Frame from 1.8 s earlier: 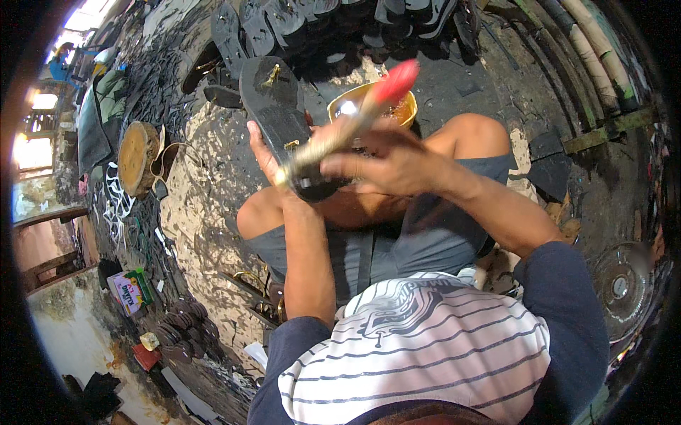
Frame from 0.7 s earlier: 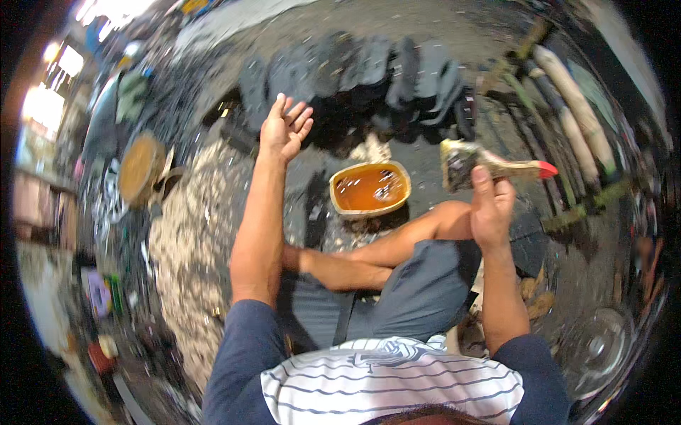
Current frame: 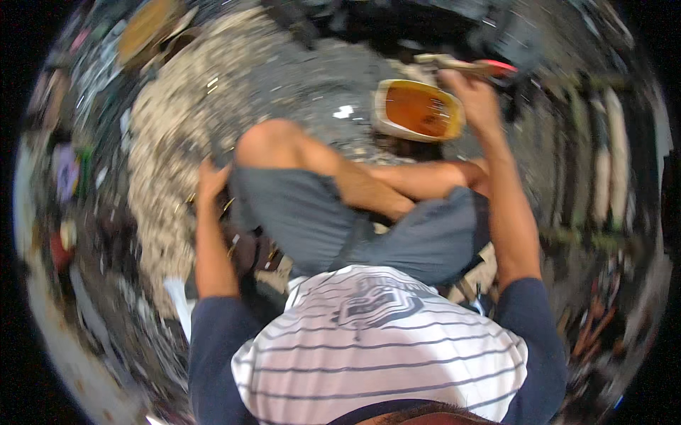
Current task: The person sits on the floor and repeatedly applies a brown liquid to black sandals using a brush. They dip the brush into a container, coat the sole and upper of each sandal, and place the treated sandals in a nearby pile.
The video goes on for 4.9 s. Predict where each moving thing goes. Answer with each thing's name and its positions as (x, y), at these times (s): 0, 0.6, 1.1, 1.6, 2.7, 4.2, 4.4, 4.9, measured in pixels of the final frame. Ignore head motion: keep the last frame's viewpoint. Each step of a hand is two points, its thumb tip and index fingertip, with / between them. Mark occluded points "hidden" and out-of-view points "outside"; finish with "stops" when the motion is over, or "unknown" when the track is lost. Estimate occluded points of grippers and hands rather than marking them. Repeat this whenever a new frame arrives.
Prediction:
paintbrush with red-tipped handle: (466, 67) (485, 113) (570, 84) (403, 85) (422, 98) (428, 58) (406, 136) (566, 168)
black sandal with gold straps: (218, 191) (251, 170) (257, 137) (342, 132) (338, 207) (376, 87) (360, 64) (508, 9)
left hand: (232, 159)/(212, 154) (234, 157)/(227, 129) (216, 105)/(265, 76) (278, 82)/(350, 62) (292, 195)/(345, 175) (334, 63)/(379, 58) (333, 47)/(374, 56) outside
right hand: (451, 75)/(451, 76) (487, 118)/(490, 105) (541, 63)/(533, 52) (370, 109)/(380, 84) (418, 98)/(427, 92) (393, 98)/(401, 73) (386, 159)/(384, 126) (550, 161)/(554, 143)

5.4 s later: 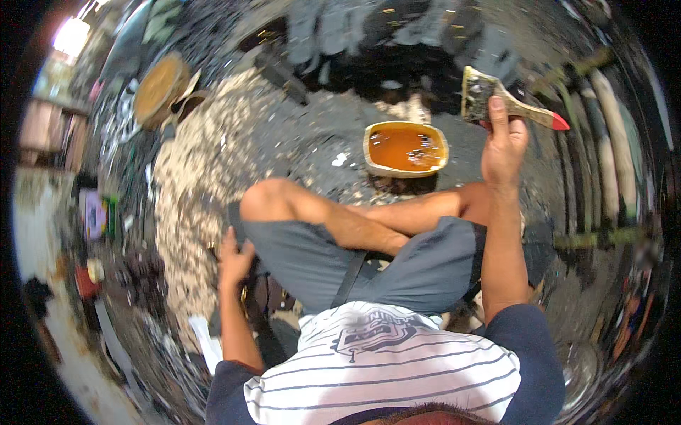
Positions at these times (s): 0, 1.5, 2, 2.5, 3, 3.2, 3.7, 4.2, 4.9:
paintbrush with red-tipped handle: (509, 104) (535, 71) (355, 110) (358, 131) (409, 125) (420, 123) (492, 83) (374, 187) (425, 136)
black sandal with dark straps: (236, 234) (232, 187) (317, 193) (321, 186) (338, 223) (357, 260) (309, 163) (315, 119) (327, 88)
left hand: (247, 242)/(228, 219) (210, 192)/(228, 162) (266, 175)/(305, 149) (277, 170)/(315, 144) (292, 207)/(346, 197) (318, 249)/(360, 236) (280, 156)/(313, 143) (285, 114)/(323, 109) (296, 68)/(333, 67)
right hand: (492, 102)/(488, 96) (506, 66)/(502, 57) (331, 144)/(330, 120) (341, 162)/(339, 140) (392, 139)/(403, 132) (409, 133)/(414, 122) (476, 90)/(475, 78) (351, 192)/(351, 168) (400, 155)/(398, 133)

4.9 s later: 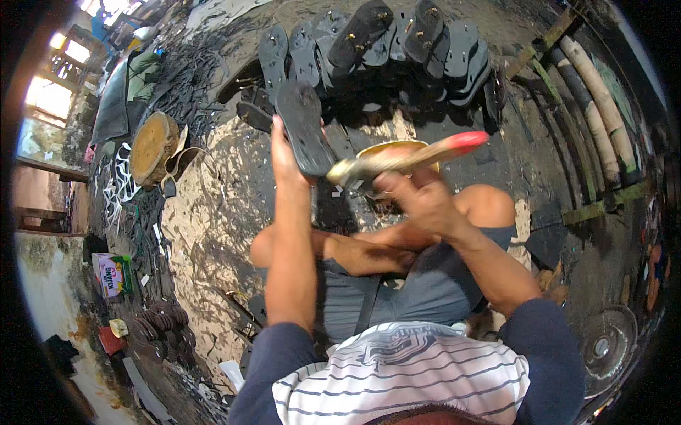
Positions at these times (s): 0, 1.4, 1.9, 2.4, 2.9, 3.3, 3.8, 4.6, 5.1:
paintbrush with red-tipped handle: (404, 159) (385, 150) (478, 85) (453, 96) (323, 192) (341, 143) (375, 127) (440, 86) (347, 217)
black sandal with dark straps: (304, 127) (279, 59) stops
black sandal with gold straps: hidden (237, 263) (255, 264) (256, 249) (317, 247) (331, 241) (341, 250) (283, 216) (276, 185)
left hand: (270, 115)/(305, 106) (233, 275)/(235, 266) (244, 243)/(212, 227) (220, 220)/(242, 204) (252, 224)/(291, 188) (267, 218)/(303, 184) (288, 237)/(332, 204) (252, 218)/(286, 189) (242, 187)/(280, 155)
right hand: (384, 184)/(378, 162) (383, 158)/(386, 150) (468, 110)/(466, 97) (420, 103)/(407, 99) (309, 213)/(302, 193) (324, 187)/(322, 166) (367, 158)/(368, 147) (427, 101)/(428, 87) (328, 236)/(322, 211)

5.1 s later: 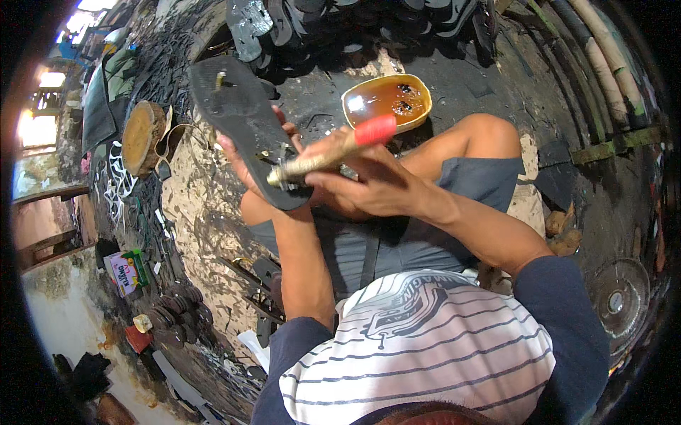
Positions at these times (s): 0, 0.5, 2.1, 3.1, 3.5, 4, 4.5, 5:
paintbrush with red-tipped handle: (330, 153) (302, 63) (445, 49) (420, 46) (436, 46) (429, 51) (401, 78) (415, 46)
black sandal with gold straps: (249, 130) (302, 129) outside (268, 15) stops
black sandal with dark straps and white sticker: hidden hidden hidden (271, 318) (272, 321) (236, 333) (251, 205) (270, 205)
left hand: (223, 143)/(257, 104) (253, 129)/(286, 99) (247, 36)/(254, 39) (291, 308)/(294, 305) (259, 300)/(264, 303) (226, 318)/(220, 329) (264, 227)/(232, 199) (290, 204)/(242, 169)
right hand: (313, 176)/(301, 149) (304, 133)/(294, 110) (435, 49)/(431, 49) (407, 53)/(424, 65) (421, 50)/(437, 65) (421, 58)/(428, 66) (393, 91)/(399, 81) (412, 63)/(410, 54)

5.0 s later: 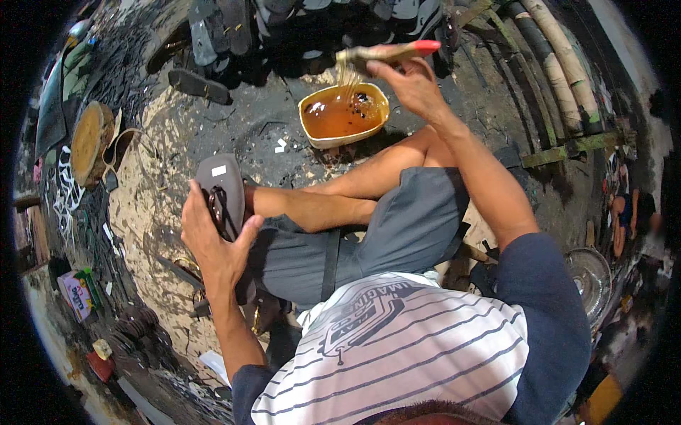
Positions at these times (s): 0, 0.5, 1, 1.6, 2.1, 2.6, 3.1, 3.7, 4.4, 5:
paintbrush with red-tipped handle: (383, 55) (472, 7) (269, 93) (360, 64) (286, 90) (241, 206) (292, 56) (441, 59) (442, 66) (358, 84)
black sandal with dark straps and white sticker: (226, 218) (190, 209) (261, 199) (302, 246) (220, 152) (216, 128) (130, 164) outside hidden hidden
left hand: (246, 217)/(195, 178) (196, 203)/(171, 178) (186, 184)/(227, 130) (249, 242)/(294, 192) (158, 174)/(189, 110) (175, 139)/(220, 93) (114, 174)/(142, 146) (203, 33)/(216, 32) (128, 284)/(153, 272) (164, 267)/(155, 271)
right hand: (377, 72)/(376, 62) (450, 1)/outside (254, 150)/(252, 114) (341, 77)/(338, 66) (264, 162)/(262, 135) (254, 199)/(237, 179) (273, 104)/(258, 90) (428, 55)/(419, 51) (440, 63)/(435, 62) (348, 94)/(354, 87)

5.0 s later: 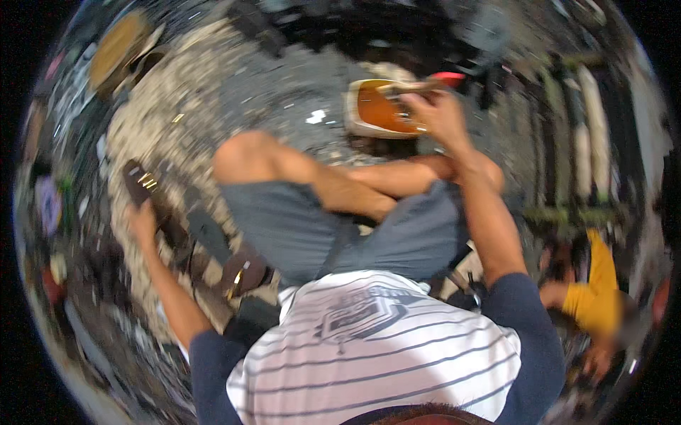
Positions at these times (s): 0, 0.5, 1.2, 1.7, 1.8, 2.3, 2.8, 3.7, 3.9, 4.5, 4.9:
paintbrush with red-tipped handle: (417, 89) (451, 108) (338, 73) (372, 45) (358, 101) (401, 91) (488, 72) (363, 29) (329, 146) (342, 111) (485, 74)
black sandal with gold straps: (154, 202) (218, 193) (295, 175) (325, 166) (314, 168) (330, 220) (285, 98) (325, 122) (288, 56) (268, 50) hidden
brown-topped sandal with white sticker: hidden hidden (215, 261) (215, 261) (215, 261) (215, 261) (215, 261) (215, 261) (215, 261) (215, 261) (192, 119)
left hand: (150, 200)/(139, 201) (227, 188)/(196, 153) (219, 137)/(270, 98) (252, 124)/(299, 89) (251, 124)/(303, 94) (282, 235)/(332, 206) (244, 110)/(298, 84) (285, 81)/(331, 61) (262, 76)/(312, 60) (226, 55)/(281, 37) (160, 133)/(187, 124)
right hand: (406, 95)/(411, 91) (459, 108)/(460, 99) (310, 112)/(307, 85) (333, 89)/(343, 60) (334, 114)/(342, 84) (398, 101)/(405, 93) (455, 79)/(452, 73) (340, 93)/(348, 67) (328, 151)/(337, 118) (322, 137)/(322, 102) (466, 68)/(458, 63)

